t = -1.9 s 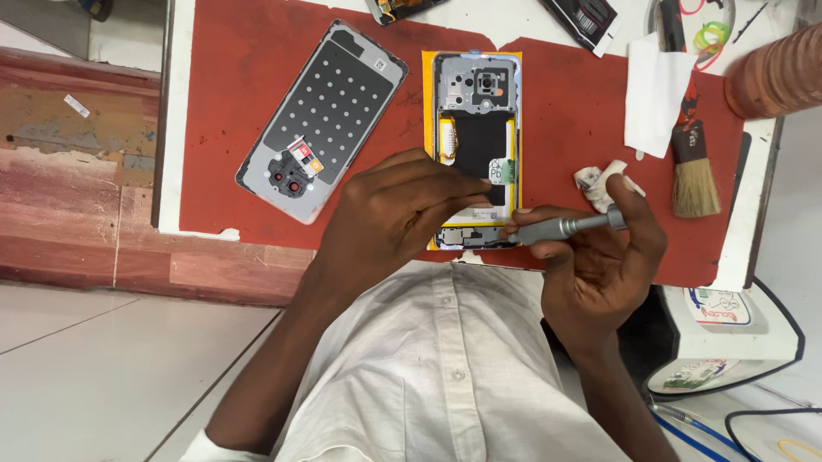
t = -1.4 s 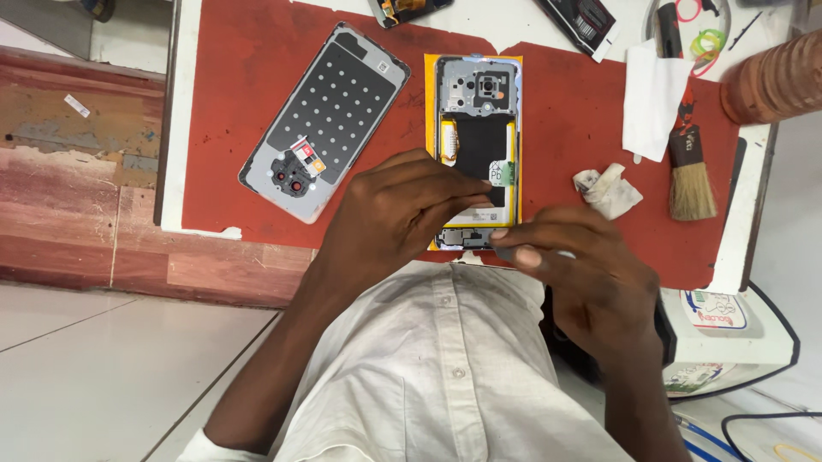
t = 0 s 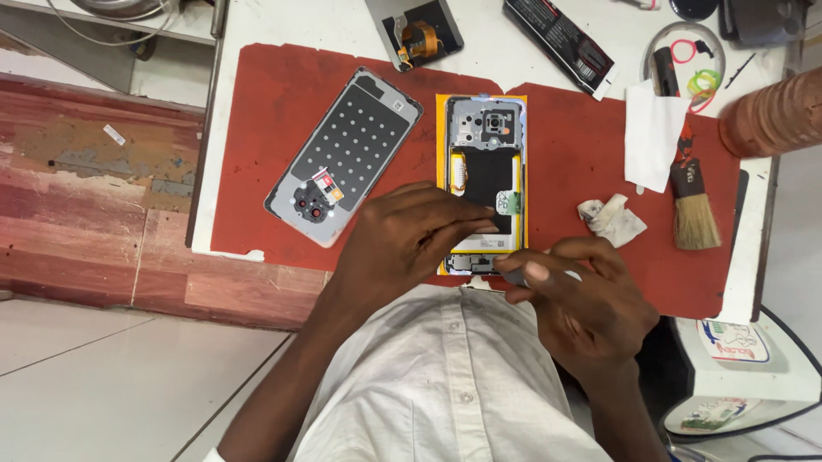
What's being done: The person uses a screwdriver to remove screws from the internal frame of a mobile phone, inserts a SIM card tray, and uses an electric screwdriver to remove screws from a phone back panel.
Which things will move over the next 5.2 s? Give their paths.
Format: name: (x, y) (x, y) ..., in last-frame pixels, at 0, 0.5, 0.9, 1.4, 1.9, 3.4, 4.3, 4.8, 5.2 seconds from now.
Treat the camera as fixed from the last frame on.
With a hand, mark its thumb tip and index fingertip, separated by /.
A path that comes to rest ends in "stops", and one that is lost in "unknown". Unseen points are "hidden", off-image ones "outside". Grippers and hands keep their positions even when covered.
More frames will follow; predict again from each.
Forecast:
silver precision screwdriver: (523, 275) (600, 214) (572, 203) (569, 203) (592, 218) (537, 260) (534, 257) (499, 271) (502, 270)
left hand: (475, 227)/(483, 213) (478, 229)/(482, 215) (476, 227)/(479, 220) (478, 231)/(483, 222) (455, 210)/(473, 194) (463, 208)/(470, 196) stops
right hand: (529, 269)/(531, 256) (593, 217)/(685, 180) (569, 210)/(648, 163) (563, 205)/(647, 162) (597, 226)/(664, 181) (527, 267)/(578, 218) (527, 260)/(576, 214) (524, 270)/(508, 265) (494, 272)/(507, 246)

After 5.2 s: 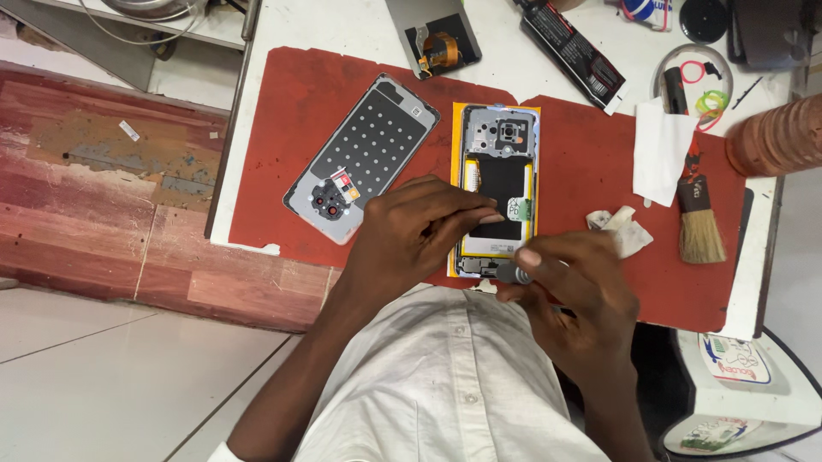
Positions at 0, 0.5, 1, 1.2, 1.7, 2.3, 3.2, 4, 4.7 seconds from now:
silver precision screwdriver: (518, 273) (513, 278) (519, 274) (575, 254) (572, 199) (566, 199) (533, 242) (526, 244) (524, 245)
left hand: (480, 213)/(485, 199) (478, 210)/(482, 196) (477, 212)/(485, 201) (482, 222)/(486, 213) (486, 224)/(486, 215) (487, 226)/(488, 217) (465, 192)/(472, 177) (472, 192)/(473, 177) (474, 195)/(473, 179)
right hand: (509, 275)/(526, 249) (533, 286)/(523, 272) (529, 272)/(531, 244) (557, 256)/(625, 215) (570, 202)/(645, 159) (566, 204)/(637, 160) (523, 249)/(586, 189) (517, 250)/(578, 191) (513, 251)/(573, 194)

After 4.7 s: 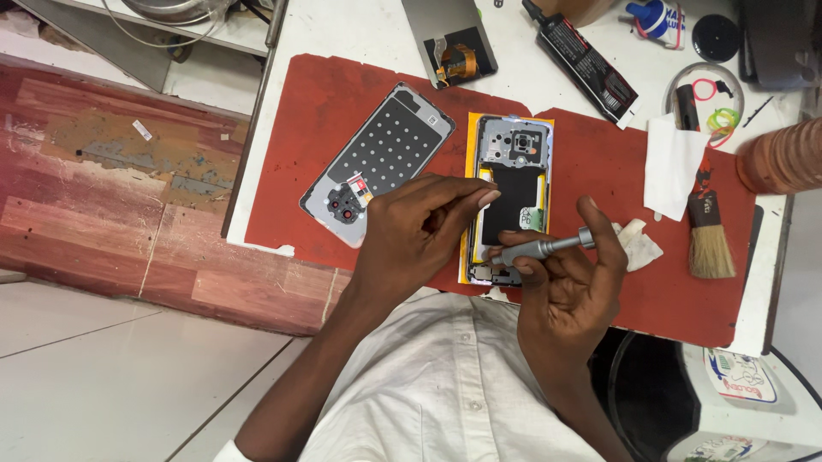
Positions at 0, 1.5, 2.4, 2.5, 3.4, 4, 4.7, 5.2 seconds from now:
silver precision screwdriver: (534, 250) (486, 273) (497, 273) (496, 273) (577, 197) (590, 216) (522, 270) (493, 276)
left hand: (487, 200)/(486, 184) (486, 201)/(486, 184) (482, 195)/(482, 181) (481, 193)/(484, 179) (487, 220)/(490, 208) (503, 243)/(499, 182) (476, 178)/(474, 163) (477, 179)/(477, 165)
right hand: (524, 256)/(585, 202) (505, 278)/(494, 253) (525, 276)/(513, 244) (517, 272)/(505, 244) (574, 203)/(656, 155) (581, 216)/(672, 181) (540, 271)/(561, 231) (511, 275)/(491, 250)

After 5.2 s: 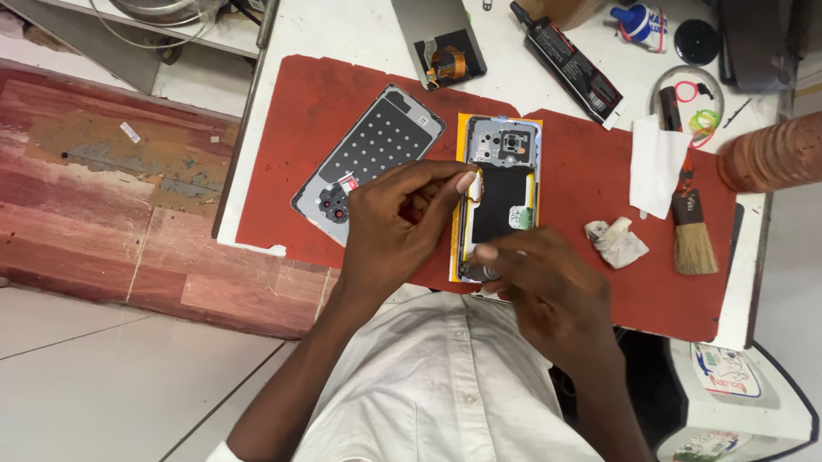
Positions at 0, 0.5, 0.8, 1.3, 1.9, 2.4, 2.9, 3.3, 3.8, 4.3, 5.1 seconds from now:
silver precision screwdriver: (485, 272) (480, 272) (476, 272) (470, 273) (662, 226) (662, 220) (658, 212) (664, 223) stops
smartphone with open back: (500, 200) (500, 201) (502, 201) (499, 200) (501, 204) (501, 204) (501, 204) (501, 204) (510, 205) (580, 223) (604, 333)
SIM tray with red card: (348, 184) (348, 184) (348, 184) (348, 184) (348, 184) (348, 184) (351, 197) (361, 199) (364, 196) (361, 193) (516, 223)
left hand: (469, 179)/(468, 166) (470, 183)/(472, 170) (472, 184)/(472, 169) (468, 179)/(471, 166) (402, 213)/(342, 130) (386, 223)/(347, 147) (363, 216)/(348, 172) (363, 212)/(358, 180) (365, 207)/(363, 178) (364, 203)/(359, 174) (494, 249)/(490, 208)
right hand: (504, 273)/(484, 247) (507, 288)/(469, 277) (503, 286)/(463, 262) (478, 274)/(468, 254) (658, 215)/(749, 159) (631, 222)/(683, 172) (626, 216)/(681, 177) (525, 223)/(576, 174) (468, 224)/(552, 145) (588, 238)/(600, 162) (679, 334)/(536, 319)

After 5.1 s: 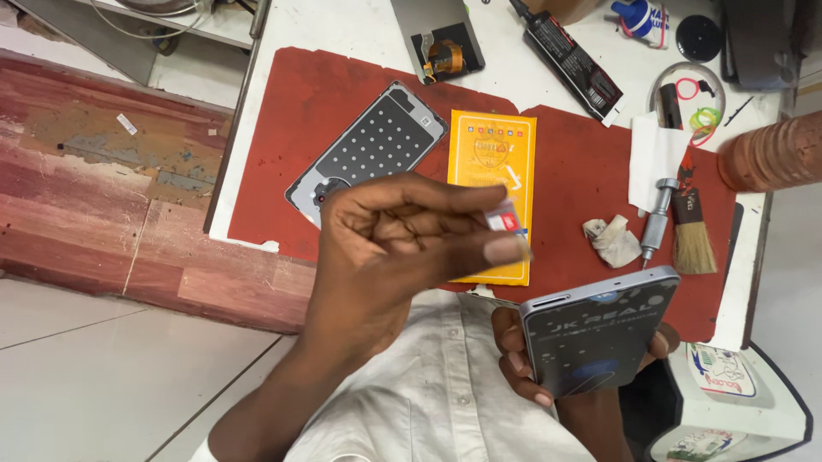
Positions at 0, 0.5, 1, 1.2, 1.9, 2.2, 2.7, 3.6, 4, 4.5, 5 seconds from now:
smartphone with open back: (597, 334) (582, 327) (575, 320) (570, 318) (560, 307) (559, 301) (561, 300) (566, 311) (589, 357) (570, 368) (539, 348)
SIM tray with red card: (503, 221) (529, 240) (519, 235) (512, 232) (516, 223) (521, 218) (521, 221) (525, 233) hidden hidden hidden
left hand: (486, 248)/(483, 205) (513, 264)/(505, 237) (513, 260)/(498, 238) (505, 253)/(491, 236) (489, 236)/(491, 217) (499, 232)/(504, 213) (492, 237)/(504, 214) (496, 259)/(518, 235) (511, 311)/(519, 311) (489, 338)/(500, 325) (465, 299)/(477, 282)
right hand: (672, 336)/(529, 319) (668, 331)/(520, 303) (660, 329)/(526, 279) (654, 328)/(523, 269) (645, 316)/(513, 267) (637, 312)/(516, 255) (640, 306)/(522, 253) (645, 323)/(522, 268) (665, 373)/(550, 324) (654, 392)/(539, 345) (627, 365)/(481, 301)

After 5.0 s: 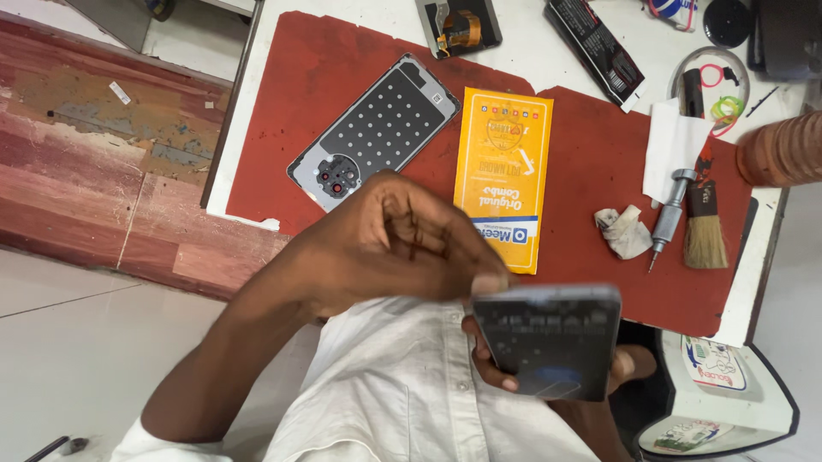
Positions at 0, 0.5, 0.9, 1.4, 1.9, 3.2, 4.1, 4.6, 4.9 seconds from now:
smartphone with open back: (546, 343) (534, 283) (524, 282) (553, 250) (560, 240) (516, 164) stops
grey dotted phone back panel: (372, 137) (372, 137) (372, 137) (372, 137) (386, 135) (374, 115) (430, 234) (443, 242) (442, 251)
left hand: (476, 293)/(489, 275) (477, 187)/(493, 192) (476, 182)/(493, 187) (392, 133)/(386, 113) (419, 170)/(389, 98) (382, 127)/(345, 51) (469, 187)/(442, 152) (441, 141)/(444, 150) (468, 164)/(446, 136)
right hand: (639, 365)/(487, 291) (613, 281)/(511, 226) (595, 270)/(502, 223) (624, 236)/(544, 186) (629, 226)/(549, 176) (464, 163)/(564, 94) (501, 188)/(475, 172) (537, 191)/(488, 201) (542, 198)/(493, 207)

